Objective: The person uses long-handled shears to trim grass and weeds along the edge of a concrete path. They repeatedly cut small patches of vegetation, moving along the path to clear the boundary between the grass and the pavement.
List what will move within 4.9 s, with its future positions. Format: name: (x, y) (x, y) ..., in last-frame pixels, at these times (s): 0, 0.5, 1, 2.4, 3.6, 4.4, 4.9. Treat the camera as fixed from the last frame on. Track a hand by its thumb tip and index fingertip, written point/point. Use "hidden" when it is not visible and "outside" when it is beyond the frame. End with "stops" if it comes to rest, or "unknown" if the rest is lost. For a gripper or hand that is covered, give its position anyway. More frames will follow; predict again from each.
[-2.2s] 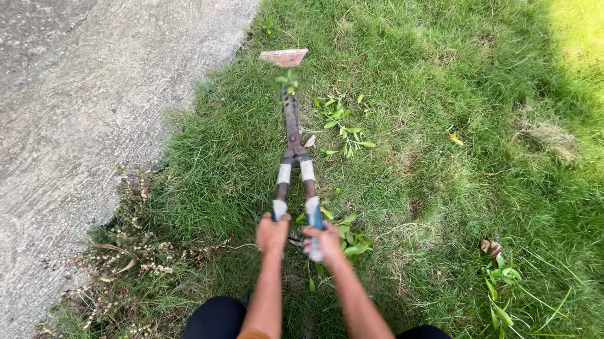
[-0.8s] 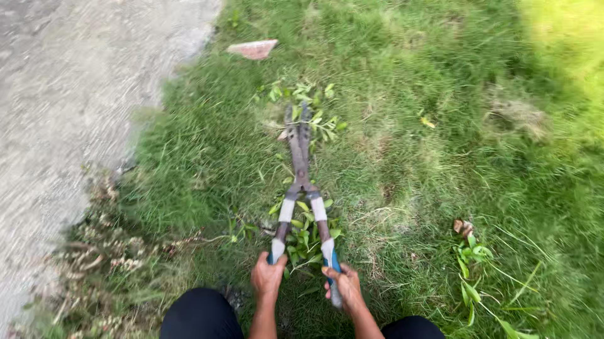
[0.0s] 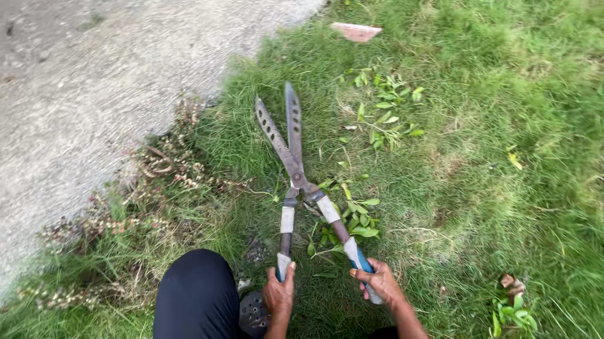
long-handled shears with blue and grey grips: (298, 180) (271, 184) (270, 161) (320, 179) (388, 54) (338, 26) (341, 28)
left hand: (292, 265)/(279, 272) (272, 274)/(263, 281) (272, 242)/(263, 249) (347, 266)/(343, 265) (335, 106)/(331, 105) (304, 85)/(302, 87) (321, 91)/(317, 93)
right hand: (352, 272)/(356, 271) (335, 271)/(338, 265) (320, 250)/(323, 247) (375, 279)/(376, 275) (378, 142)/(380, 144) (343, 99)/(346, 103) (327, 96)/(335, 101)

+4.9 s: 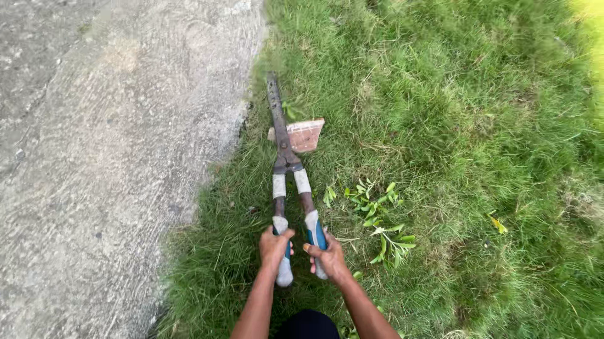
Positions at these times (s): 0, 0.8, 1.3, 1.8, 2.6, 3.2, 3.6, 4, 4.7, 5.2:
long-handled shears with blue and grey grips: (284, 151) (372, 166) (431, 232) outside outside (484, 329) (498, 317) (490, 308) (505, 217) (521, 202)
left hand: (293, 232)/(287, 232) (337, 233)/(327, 226) (346, 270)/(341, 261) (434, 326)/(433, 316) outside/(448, 338) outside outside outside/(400, 331) (416, 246)/(406, 236) (443, 235)/(430, 224)
right hand: (305, 246)/(312, 238) (359, 263)/(364, 260) outside outside outside outside outside outside (467, 334)/(473, 328) (483, 302)/(484, 297)

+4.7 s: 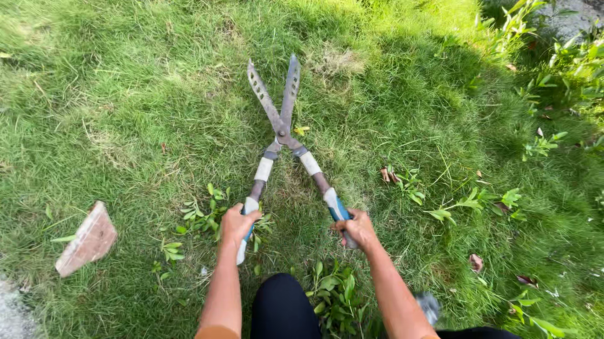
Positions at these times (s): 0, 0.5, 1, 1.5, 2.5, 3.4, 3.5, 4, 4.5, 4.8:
long-handled shears with blue and grey grips: (282, 136) (280, 116) (280, 100) (289, 76) (254, 40) (246, 1) (246, 0) (254, 18) (255, 13) (248, 21)
left hand: (259, 214)/(250, 214) (266, 187)/(255, 188) (284, 178)/(274, 185) (290, 143)/(270, 148) (267, 98)/(259, 106) (264, 64)/(257, 68) (260, 67)/(253, 69) (279, 82)/(269, 86) (271, 87)/(253, 79) (254, 100)/(237, 91)
right hand: (337, 227)/(340, 217) (327, 198)/(328, 191) (336, 184)/(339, 181) (354, 145)/(356, 144) (313, 107)/(315, 104) (301, 61)/(300, 61) (308, 56)/(306, 58) (308, 85)/(307, 80) (317, 81)/(314, 78) (313, 85)/(310, 81)

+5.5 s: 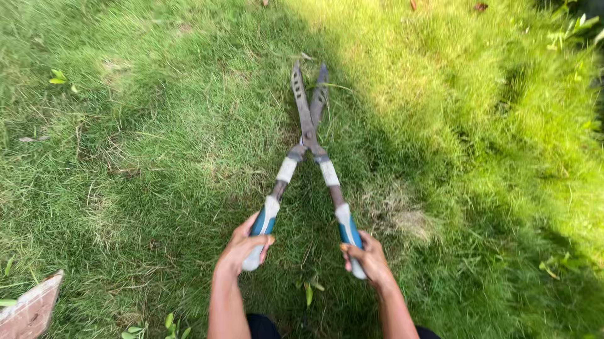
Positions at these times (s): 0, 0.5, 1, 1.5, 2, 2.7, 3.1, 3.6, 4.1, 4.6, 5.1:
long-handled shears with blue and grey grips: (308, 138) (310, 149) (303, 150) (302, 149) (300, 136) (309, 121) (329, 120) (308, 125) (314, 122) (313, 122) (292, 127)
left hand: (272, 238)/(264, 207) (269, 251)/(262, 220) (260, 253)/(254, 223) (266, 253)/(261, 222) (280, 235)/(269, 207) (301, 212)/(289, 190) (315, 218)/(305, 191) (288, 222)/(278, 195) (292, 211)/(283, 188) (298, 214)/(290, 188) (287, 229)/(272, 200)
right hand: (345, 247)/(346, 233) (348, 260)/(348, 248) (335, 262)/(336, 252) (325, 256)/(330, 242) (331, 237)/(333, 227) (323, 217)/(327, 211) (330, 223)/(335, 217) (345, 223)/(347, 215) (359, 208)/(360, 201) (334, 220)/(337, 213) (322, 232)/(325, 221)

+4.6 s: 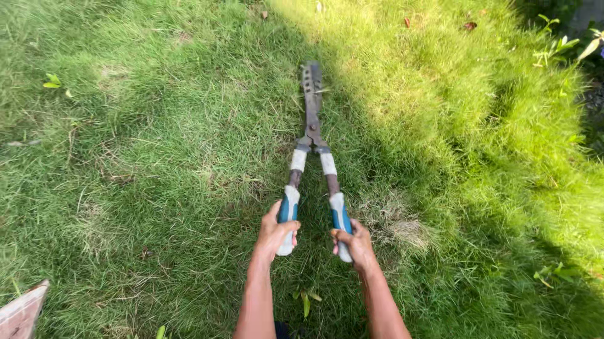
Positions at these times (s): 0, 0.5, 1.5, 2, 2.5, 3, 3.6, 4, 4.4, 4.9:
long-handled shears with blue and grey grips: (312, 132) (292, 136) (229, 146) (206, 137) (196, 159) (178, 223) (113, 169) (60, 154) (66, 147) (63, 121)
left hand: (298, 224)/(289, 198) (287, 239)/(271, 209) (218, 252)/(204, 227) (231, 226)/(213, 208) (217, 245)/(200, 228) (206, 299)/(191, 287) (150, 264)/(137, 247) (115, 258)/(101, 243) (104, 266)/(88, 247) (92, 242)/(76, 224)
right hand: (333, 230)/(336, 223) (322, 242)/(324, 231) (281, 241)/(284, 229) (251, 222)/(256, 213) (254, 243)/(258, 230) (265, 270)/(260, 260) (205, 238)/(204, 221) (156, 222)/(158, 208) (161, 220)/(163, 202) (153, 192)/(155, 181)

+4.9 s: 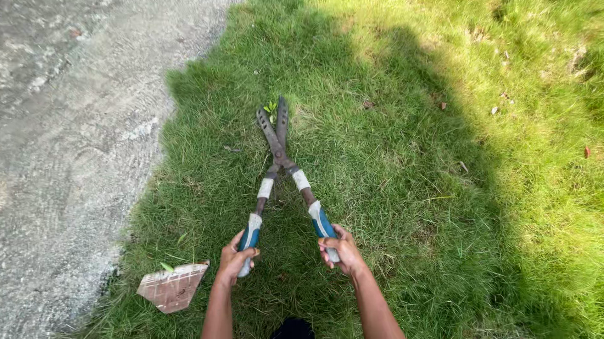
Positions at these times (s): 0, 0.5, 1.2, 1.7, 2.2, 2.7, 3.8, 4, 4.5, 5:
long-handled shears with blue and grey grips: (279, 156) (283, 143) (346, 217) (457, 296) (482, 302) outside outside outside outside outside
left hand: (256, 253)/(246, 230) (257, 231)/(251, 209) (328, 326)/(317, 295) outside/(383, 338) outside outside outside outside outside outside
right hand: (324, 242)/(322, 229) (321, 216)/(320, 206) (364, 336)/(367, 314) outside outside outside outside outside outside outside

